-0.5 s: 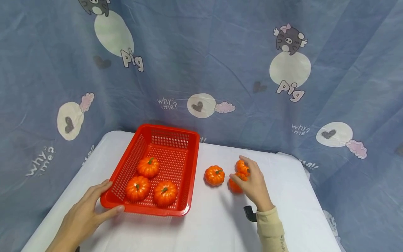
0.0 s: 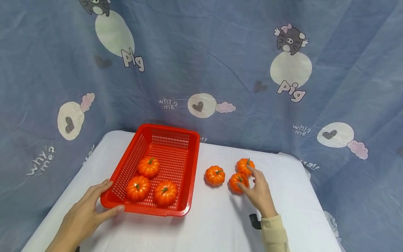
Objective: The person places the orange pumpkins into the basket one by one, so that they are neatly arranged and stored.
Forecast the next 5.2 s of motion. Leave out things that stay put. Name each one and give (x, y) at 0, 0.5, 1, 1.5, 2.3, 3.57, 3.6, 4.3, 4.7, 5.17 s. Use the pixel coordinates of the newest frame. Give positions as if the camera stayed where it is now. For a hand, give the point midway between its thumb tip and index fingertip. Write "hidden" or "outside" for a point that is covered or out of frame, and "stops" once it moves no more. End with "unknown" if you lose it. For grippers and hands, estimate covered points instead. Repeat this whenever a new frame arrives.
small orange pumpkin: (239, 183) (239, 183) (238, 183) (239, 183) (239, 183) (238, 181) (238, 181) (236, 178) (233, 174) (228, 172)
right hand: (236, 175) (235, 178) (234, 181) (233, 181) (233, 182) (233, 180) (233, 180) (231, 177) (227, 174) (221, 172)

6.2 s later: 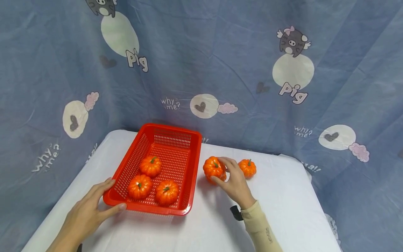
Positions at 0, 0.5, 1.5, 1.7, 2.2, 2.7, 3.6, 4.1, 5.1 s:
small orange pumpkin: (214, 167) (205, 163) (188, 155) (184, 152) (176, 150) (174, 160) (174, 170) stops
right hand: (208, 167) (199, 163) (181, 154) (177, 152) (169, 149) (167, 158) (168, 168) (167, 167) (186, 156)

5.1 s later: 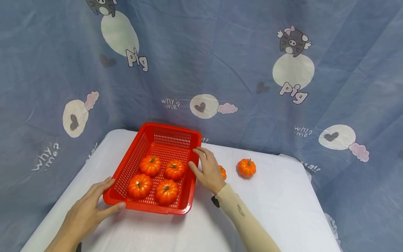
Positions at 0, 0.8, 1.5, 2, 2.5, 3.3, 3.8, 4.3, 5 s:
small orange pumpkin: (219, 174) (219, 174) (219, 174) (216, 174) (216, 174) (218, 168) (217, 161) (212, 153) (192, 134)
right hand: (185, 155) (210, 165) (211, 171) (210, 172) (210, 172) (212, 167) (211, 160) (205, 152) (185, 134)

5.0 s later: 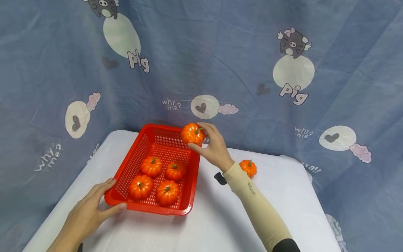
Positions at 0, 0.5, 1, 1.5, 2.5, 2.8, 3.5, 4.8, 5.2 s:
small orange pumpkin: (193, 135) (165, 134) (160, 138) (162, 144) (162, 150) stops
right hand: (186, 135) (159, 132) (153, 135) (156, 142) (157, 148) (157, 148) (157, 146) (169, 145) (179, 148)

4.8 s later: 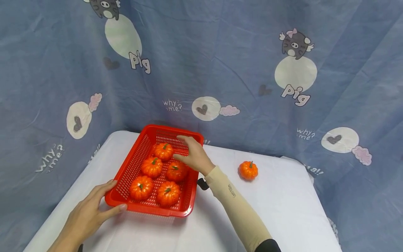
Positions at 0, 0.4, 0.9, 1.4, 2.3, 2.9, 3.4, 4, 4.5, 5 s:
right hand: (170, 146) (179, 149) (194, 150) (209, 153) (236, 158) (243, 164) (242, 167) (243, 168) (242, 167) (242, 165)

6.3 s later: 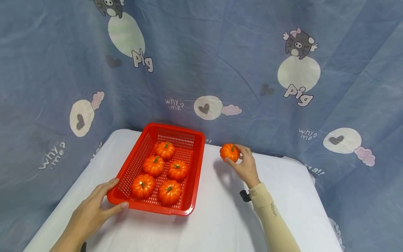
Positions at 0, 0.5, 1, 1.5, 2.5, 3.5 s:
small orange pumpkin: (230, 153) (222, 149) (216, 141) (200, 138) (184, 147) (181, 151)
right hand: (223, 151) (216, 147) (209, 141) (194, 138) (177, 146) (175, 149)

